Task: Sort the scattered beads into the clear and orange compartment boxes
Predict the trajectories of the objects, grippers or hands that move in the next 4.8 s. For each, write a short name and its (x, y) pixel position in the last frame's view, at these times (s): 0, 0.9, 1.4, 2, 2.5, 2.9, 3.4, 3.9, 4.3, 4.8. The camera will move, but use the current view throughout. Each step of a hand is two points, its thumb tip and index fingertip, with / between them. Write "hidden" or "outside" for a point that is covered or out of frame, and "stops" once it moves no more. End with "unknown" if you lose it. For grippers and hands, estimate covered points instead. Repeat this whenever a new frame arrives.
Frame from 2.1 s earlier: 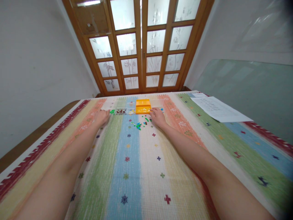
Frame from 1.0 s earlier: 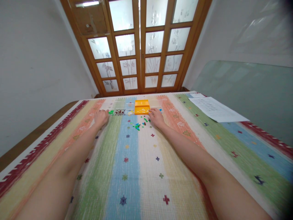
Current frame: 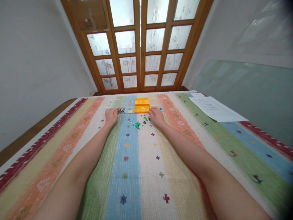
left hand: (118, 110)/(120, 110) (131, 122)/(132, 123) (129, 119)/(129, 119) (116, 111)/(116, 110) (106, 109)/(106, 109) (107, 110)/(107, 108) (111, 110)/(113, 110) (127, 117)/(128, 117) (131, 121)/(133, 121) (132, 122)/(133, 123)
right hand: (150, 112)/(148, 110) (150, 112)/(148, 110) (150, 112)/(148, 110) (149, 112)/(148, 110) (144, 116)/(141, 113) (134, 128)/(130, 126) (134, 126)/(130, 123) (145, 112)/(142, 109) (145, 113)/(143, 110) (144, 114)/(142, 112)

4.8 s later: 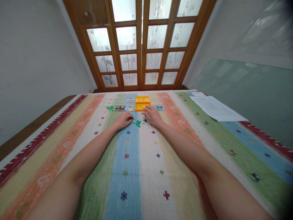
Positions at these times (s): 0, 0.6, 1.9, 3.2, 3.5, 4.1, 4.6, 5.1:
left hand: (132, 120)/(134, 121) (118, 109)/(118, 109) (111, 108)/(112, 107) (116, 110)/(118, 108) (117, 110)/(119, 109) (117, 110)/(119, 109) (122, 112)/(125, 111) (133, 117)/(135, 117)
right hand: (144, 112)/(143, 110) (144, 112)/(143, 110) (135, 124)/(132, 123) (143, 111)/(139, 111) (151, 104)/(147, 105) (151, 106)/(148, 106) (147, 118)/(149, 120) (146, 119)/(146, 120)

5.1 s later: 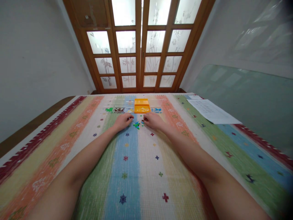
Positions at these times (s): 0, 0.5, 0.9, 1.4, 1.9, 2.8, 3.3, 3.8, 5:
left hand: (132, 119)/(134, 119) (135, 122)/(137, 121) (135, 122)/(137, 122) (119, 108)/(118, 108) (121, 108)/(118, 108) (133, 124)/(136, 124) (133, 125)/(135, 126) (135, 115)/(135, 115) (138, 120)/(139, 121)
right hand: (145, 121)/(145, 122) (139, 122)/(139, 122) (138, 122)/(138, 122) (139, 120)/(138, 120) (139, 120)/(138, 121) (141, 120)/(139, 120) (141, 120)/(139, 120) (144, 116)/(141, 116) (149, 112)/(147, 113)

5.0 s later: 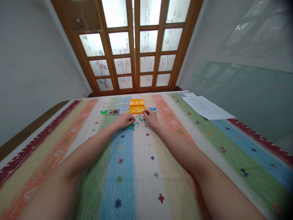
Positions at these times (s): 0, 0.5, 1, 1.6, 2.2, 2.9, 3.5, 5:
green bead: (141, 119) (141, 119) (141, 119) (141, 119) (141, 119) (141, 119) hidden (111, 108)
left hand: (134, 121)/(135, 122) (134, 124)/(136, 124) (132, 125)/(135, 124) (131, 124)/(133, 124) (130, 120)/(131, 120) (114, 111)/(114, 113) (121, 114)/(121, 115) (110, 110)/(110, 109)
right hand: (144, 113)/(142, 114) (145, 113)/(142, 114) (144, 113)/(142, 114) (144, 113)/(142, 114) (144, 113)/(142, 114) (146, 115)/(143, 115) (141, 119)/(142, 120) (138, 117)/(136, 118)

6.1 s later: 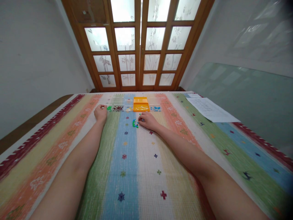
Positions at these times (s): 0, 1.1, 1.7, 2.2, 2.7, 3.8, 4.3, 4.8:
blue bead: (142, 121) (142, 121) (142, 121) (142, 121) (142, 120) (153, 109) hidden hidden
left hand: (106, 106)/(105, 107) (131, 121)/(134, 120) stops
right hand: (139, 121)/(139, 122) (146, 105)/(144, 106) (144, 118)/(143, 119) (144, 122)/(142, 122) (144, 119)/(143, 120) (156, 109)/(153, 108) (150, 113)/(147, 113) (143, 124)/(143, 124)

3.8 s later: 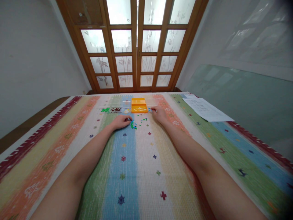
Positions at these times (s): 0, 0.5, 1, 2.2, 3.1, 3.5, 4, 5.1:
left hand: (129, 122)/(132, 121) (129, 122)/(132, 121) (130, 122)/(132, 121) (137, 123)/(139, 122) (111, 108)/(112, 108) (101, 110)/(101, 108) (128, 121)/(130, 122) (131, 121)/(132, 121)
right hand: (154, 110)/(150, 109) (148, 114)/(145, 115) (142, 125)/(141, 125) (142, 116)/(141, 118) stops

